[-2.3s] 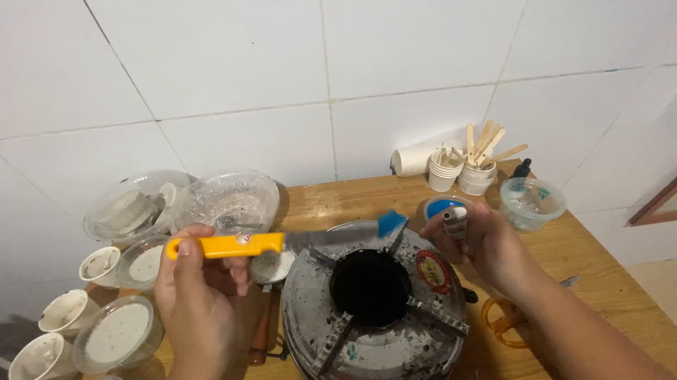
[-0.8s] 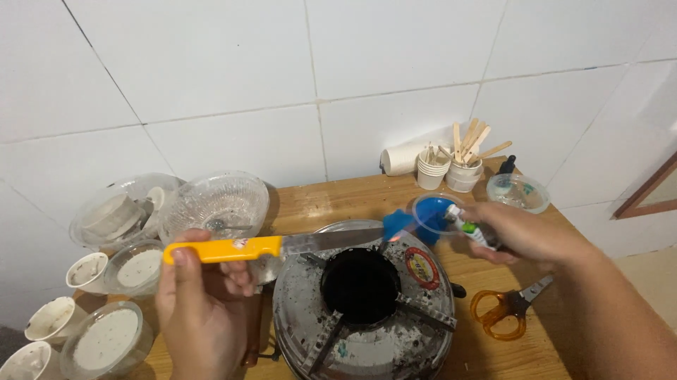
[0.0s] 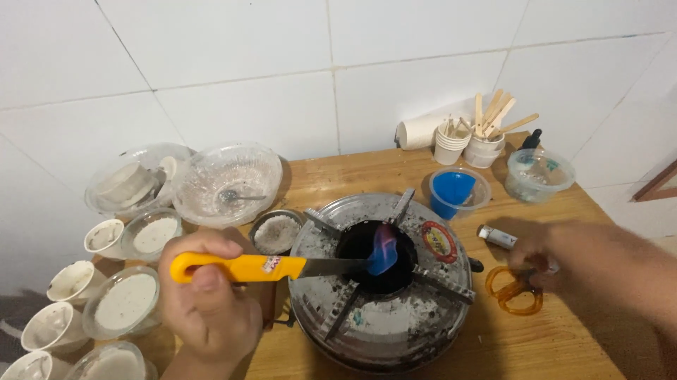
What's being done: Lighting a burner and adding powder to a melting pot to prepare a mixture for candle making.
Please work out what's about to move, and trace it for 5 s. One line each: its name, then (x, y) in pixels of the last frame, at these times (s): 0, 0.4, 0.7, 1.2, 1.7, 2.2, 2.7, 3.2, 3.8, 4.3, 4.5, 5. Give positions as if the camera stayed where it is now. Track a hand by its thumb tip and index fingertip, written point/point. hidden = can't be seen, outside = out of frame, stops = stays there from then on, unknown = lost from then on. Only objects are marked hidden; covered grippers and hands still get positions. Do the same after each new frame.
yellow-handled knife: (284, 267) (295, 265) (294, 261) (290, 253) (282, 253) (276, 256) (274, 254) (286, 270) (345, 281) (494, 144) (563, 127) (457, 209)
orange-handled scissors: (520, 285) (507, 285) (613, 212) (513, 204) (453, 251) (448, 254) (562, 165) (522, 277) (496, 306) stops
small chunk of blue fuel gel: (382, 256) (371, 263) (375, 260) (379, 259) (375, 259) (375, 281) stops
left hand: (202, 274)/(226, 248) (230, 264)/(249, 241) (230, 253)/(250, 235) (219, 238)/(239, 226) (210, 239)/(232, 229) (195, 241)/(222, 231) (193, 245)/(216, 232) (238, 321)/(246, 273) (357, 365)/(357, 336) (374, 302)/(335, 255) (307, 350)/(281, 315) (331, 334)/(319, 326)
right hand: (536, 278)/(521, 276) (519, 289)/(497, 281) (608, 231)/(594, 224) (618, 228)/(547, 194) (456, 262)/(451, 224) (440, 251)/(436, 218) (635, 122)/(611, 133) (534, 308)/(525, 301) (493, 286)/(471, 278) (490, 133)/(519, 126) (619, 112)/(609, 102) (492, 178)/(478, 181)

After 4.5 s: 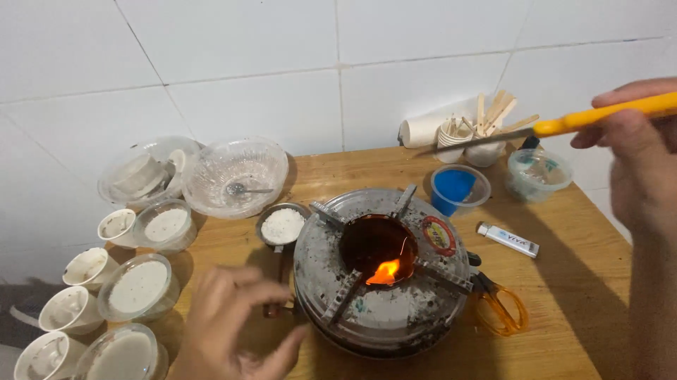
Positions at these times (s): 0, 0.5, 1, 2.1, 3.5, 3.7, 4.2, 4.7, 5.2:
yellow-handled knife: (555, 127) (454, 203) (438, 200) (487, 182) (513, 246) (505, 247) (488, 256) (485, 261) (482, 267)
wooden-handled melting pot of white powder: (282, 227) (282, 227) (282, 227) (282, 227) (279, 229) (275, 235) (254, 241) (309, 225) (295, 212)
left hand: (310, 331)/(286, 298) (332, 317)/(321, 309) (330, 309)/(321, 301) (273, 282)/(271, 285) (270, 284)/(256, 297) (263, 291)/(247, 308) (232, 316)/(214, 335) (279, 319)/(271, 323) (277, 297)/(266, 316)
right hand: (607, 113)/(598, 104) (487, 174)/(474, 177) (467, 180)/(462, 176) (538, 156)/(522, 153) (540, 281)/(549, 273) (534, 284)/(546, 278) (507, 290)/(515, 279) (471, 272)/(465, 256) (464, 255)/(475, 262)

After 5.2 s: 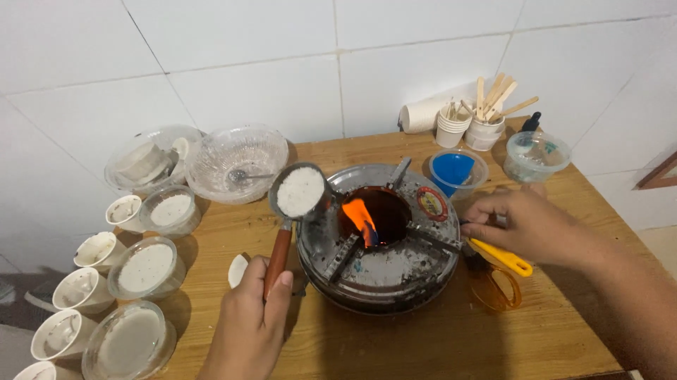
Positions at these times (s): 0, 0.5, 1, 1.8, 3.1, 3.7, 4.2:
wooden-handled melting pot of white powder: (299, 193) (294, 165) (302, 171) (311, 174) (318, 177) stops
left hand: (283, 275)/(273, 294) (274, 240)/(263, 253) (284, 246)/(271, 262) (290, 248)/(274, 264) (296, 254)/(278, 270) stops
right hand: (465, 236)/(476, 242) (462, 231)/(483, 232) (462, 232)/(450, 225) (468, 235)/(458, 223) (467, 234)/(457, 232) stops

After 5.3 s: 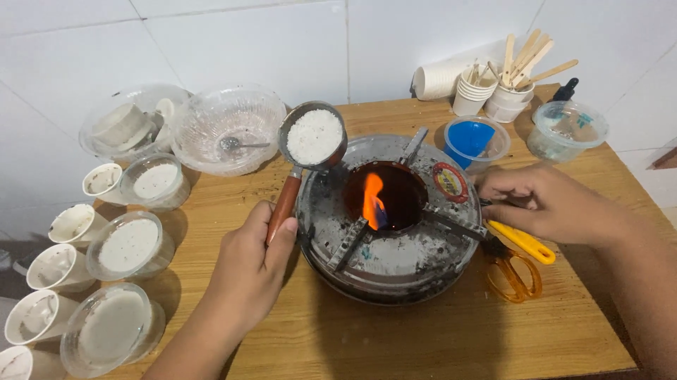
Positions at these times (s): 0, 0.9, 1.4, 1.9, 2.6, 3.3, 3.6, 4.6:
wooden-handled melting pot of white powder: (314, 138) (254, 192) (277, 185) stops
round metal burner stove: (388, 215) (392, 212) (396, 212) (399, 201) stops
left hand: (291, 222)/(275, 244) (229, 263)/(216, 282) (251, 249)/(226, 218) (315, 248)/(326, 237) (323, 240)/(324, 240) stops
right hand: (482, 212)/(494, 220) (487, 205)/(494, 206) (487, 205)/(501, 203) (495, 209)/(515, 213) (488, 210)/(499, 215) (488, 205)/(484, 209) (491, 205)/(499, 212) (491, 198)/(483, 200)

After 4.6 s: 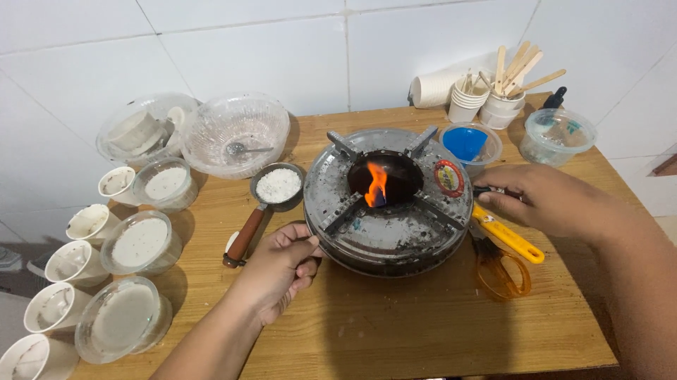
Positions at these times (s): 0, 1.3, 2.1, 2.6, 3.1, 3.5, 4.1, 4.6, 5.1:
right hand: (482, 201)/(475, 203) (480, 196)/(476, 199) (481, 197)/(473, 196) (480, 199)/(474, 199) (481, 194)/(481, 203) (480, 193)/(480, 200) (481, 195)/(481, 201) (477, 192)/(468, 192) (478, 193)/(466, 191)

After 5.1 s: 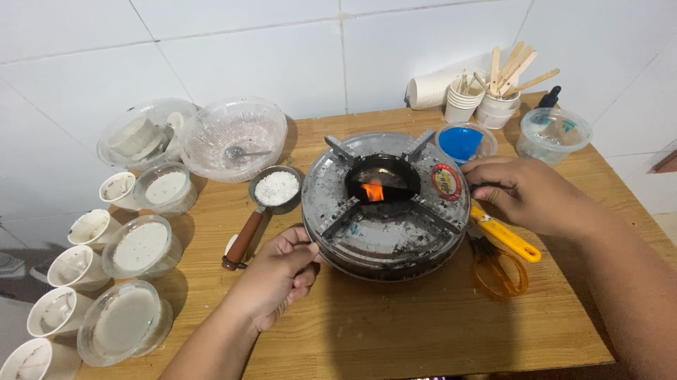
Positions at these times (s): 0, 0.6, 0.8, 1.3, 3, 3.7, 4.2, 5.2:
yellow-handled knife: (488, 223) (488, 223) (492, 227) (523, 236) (530, 101) (445, 178) (449, 171) (451, 167)
left hand: (318, 248)/(319, 244) (320, 252)/(320, 247) (318, 255)/(323, 249) (305, 238)/(312, 224) (308, 260)/(312, 208) (309, 263)/(315, 213) (310, 260)/(314, 214) (315, 258)/(314, 218)
right hand: (472, 193)/(461, 191) (506, 250)/(514, 233) (520, 251)/(532, 246) (583, 181)/(588, 186) (628, 75)/(631, 60) (484, 174)/(484, 156) (490, 157)/(487, 148) (492, 145)/(487, 139)

